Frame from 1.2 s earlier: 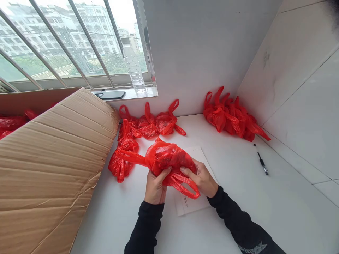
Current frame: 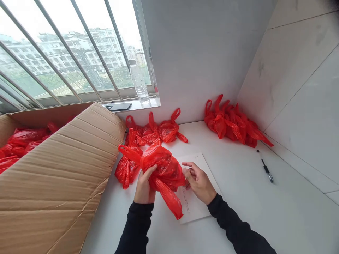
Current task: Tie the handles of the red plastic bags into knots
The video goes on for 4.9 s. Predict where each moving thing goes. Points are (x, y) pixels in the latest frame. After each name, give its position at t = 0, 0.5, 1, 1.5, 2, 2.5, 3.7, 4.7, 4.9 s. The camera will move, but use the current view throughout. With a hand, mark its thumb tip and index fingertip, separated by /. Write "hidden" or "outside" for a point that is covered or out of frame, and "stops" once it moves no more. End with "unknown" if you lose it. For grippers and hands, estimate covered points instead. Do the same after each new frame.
red plastic bag with knotted handles: (162, 167) (151, 143) (143, 145) (154, 149) (150, 145) (151, 154) stops
red plastic bag with knotted handles: (218, 124) (218, 124) (218, 124) (218, 124) (218, 124) (218, 124) (183, 162) (189, 172) (183, 166)
left hand: (157, 162)/(157, 158) (161, 159)/(159, 146) (140, 145)/(140, 140) (156, 154)/(152, 147) (161, 153)/(156, 144) (163, 173)/(161, 162) (169, 179)/(172, 173) (178, 187)/(177, 176) (174, 178)/(170, 171)
right hand: (184, 169)/(182, 165) (187, 165)/(184, 166) (185, 167)/(181, 168) (185, 169)/(181, 169) (186, 165)/(181, 166) (204, 135)/(203, 128) (199, 167)/(197, 158) (202, 181)/(200, 176) (197, 170)/(194, 167)

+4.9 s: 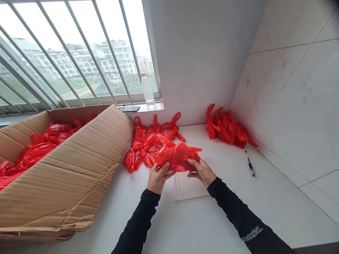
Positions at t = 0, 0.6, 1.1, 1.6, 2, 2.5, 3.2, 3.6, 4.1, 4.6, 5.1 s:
left hand: (169, 163)/(167, 159) (162, 160)/(166, 158) (163, 164)/(163, 156) (172, 164)/(172, 159) (168, 162)/(169, 159) (173, 166)/(171, 158) (170, 163)/(167, 157) (170, 162)/(168, 157) (169, 164)/(159, 150) (174, 160)/(175, 163) (175, 162)/(176, 162)
right hand: (187, 158)/(186, 158) (185, 158)/(185, 158) (187, 158)/(187, 152) (197, 152)/(195, 147) (191, 154)/(192, 148) (190, 154)/(188, 150) (185, 162)/(185, 148) (183, 162)/(182, 153) (190, 152)/(191, 150) (182, 160)/(182, 160) (185, 158)/(184, 158)

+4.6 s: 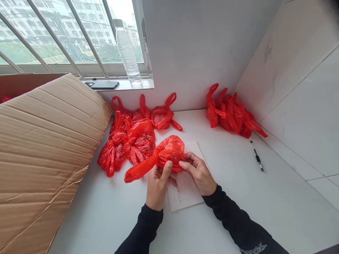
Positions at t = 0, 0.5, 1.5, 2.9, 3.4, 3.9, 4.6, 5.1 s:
red plastic bag with knotted handles: (171, 152) (175, 155) (174, 159) (178, 161) (178, 161) (179, 160) (177, 160) (171, 157)
left hand: (171, 163)/(172, 164) (172, 166)/(174, 164) (169, 164)/(173, 162) (172, 166)/(176, 166) (172, 166)/(176, 167) (174, 168)/(177, 168) (174, 168)/(175, 168) (172, 176)/(180, 165)
right hand: (182, 161)/(181, 160) (185, 159)/(184, 157) (183, 166)/(184, 163) (191, 156)/(192, 163) (192, 155)/(192, 163) (192, 155)/(192, 162) (191, 164)/(195, 153) (176, 177)/(179, 155)

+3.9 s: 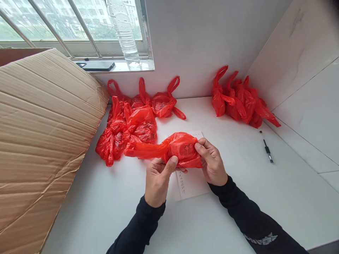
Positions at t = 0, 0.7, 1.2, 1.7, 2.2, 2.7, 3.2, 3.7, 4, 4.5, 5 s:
red plastic bag with knotted handles: (182, 150) (180, 149) (174, 146) (176, 146) (178, 145) (185, 160) (187, 172) (179, 163) (180, 163) (180, 163) (184, 174)
left hand: (177, 157)/(180, 157) (177, 158)/(177, 158) (174, 166)/(184, 155) (171, 159)/(163, 149) (177, 161)/(175, 150) (177, 161)/(176, 151) (178, 161)/(175, 174) (165, 157)/(168, 170) (165, 158)/(166, 172) (165, 158)/(165, 173) (169, 162)/(167, 183)
right hand: (197, 144)/(197, 151) (196, 154)/(201, 141) (179, 167)/(182, 143) (188, 151)/(186, 140) (193, 146)/(187, 142) (193, 152)/(186, 153) (190, 156)/(185, 161) (188, 161)/(184, 151) (189, 159)/(185, 155) (188, 159)/(184, 156) (190, 165)/(189, 165)

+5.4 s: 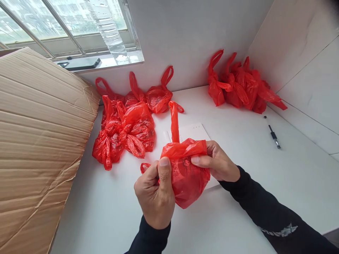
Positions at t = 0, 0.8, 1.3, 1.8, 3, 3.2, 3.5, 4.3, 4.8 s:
red plastic bag with knotted handles: (186, 173) (186, 174) (186, 175) (187, 174) (184, 174) (184, 169) (191, 143) (186, 145) (192, 130)
left hand: (164, 161)/(164, 189) (163, 158)/(166, 185) (163, 158)/(160, 187) (178, 161)/(180, 173) (159, 156)/(166, 176) (147, 155)/(156, 156) (162, 154)/(160, 148) (171, 153)/(170, 152) (164, 149)/(164, 143)
right hand: (192, 161)/(187, 161) (192, 156)/(184, 156) (192, 155)/(184, 158) (192, 153)/(181, 153) (191, 152)/(182, 154) (196, 141)/(188, 143) (204, 127)/(202, 119) (187, 149)/(186, 130) (200, 131)/(192, 125)

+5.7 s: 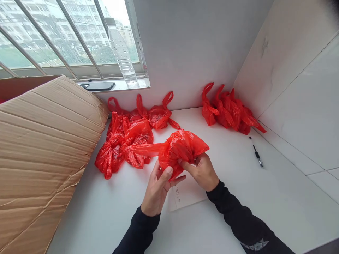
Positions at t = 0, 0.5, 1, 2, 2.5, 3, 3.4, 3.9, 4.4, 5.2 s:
red plastic bag with knotted handles: (180, 151) (178, 154) (174, 158) (179, 158) (178, 162) (179, 163) (177, 161) (174, 163) (171, 160) (176, 161)
left hand: (167, 164)/(171, 154) (172, 166)/(167, 161) (158, 160)/(165, 160) (161, 162)/(168, 157) (167, 168)/(168, 158) (175, 169)/(174, 161) (165, 163)/(165, 157) (172, 166)/(166, 159) (169, 170)/(159, 157) (158, 162)/(162, 153)
right hand: (179, 162)/(180, 152) (181, 159)/(175, 154) (185, 154)/(176, 150) (185, 154)/(180, 146) (175, 170)/(172, 154) (179, 163)/(176, 152) (181, 160)/(179, 149) (179, 162)/(175, 154) (181, 161)/(178, 153) (187, 160)/(185, 147)

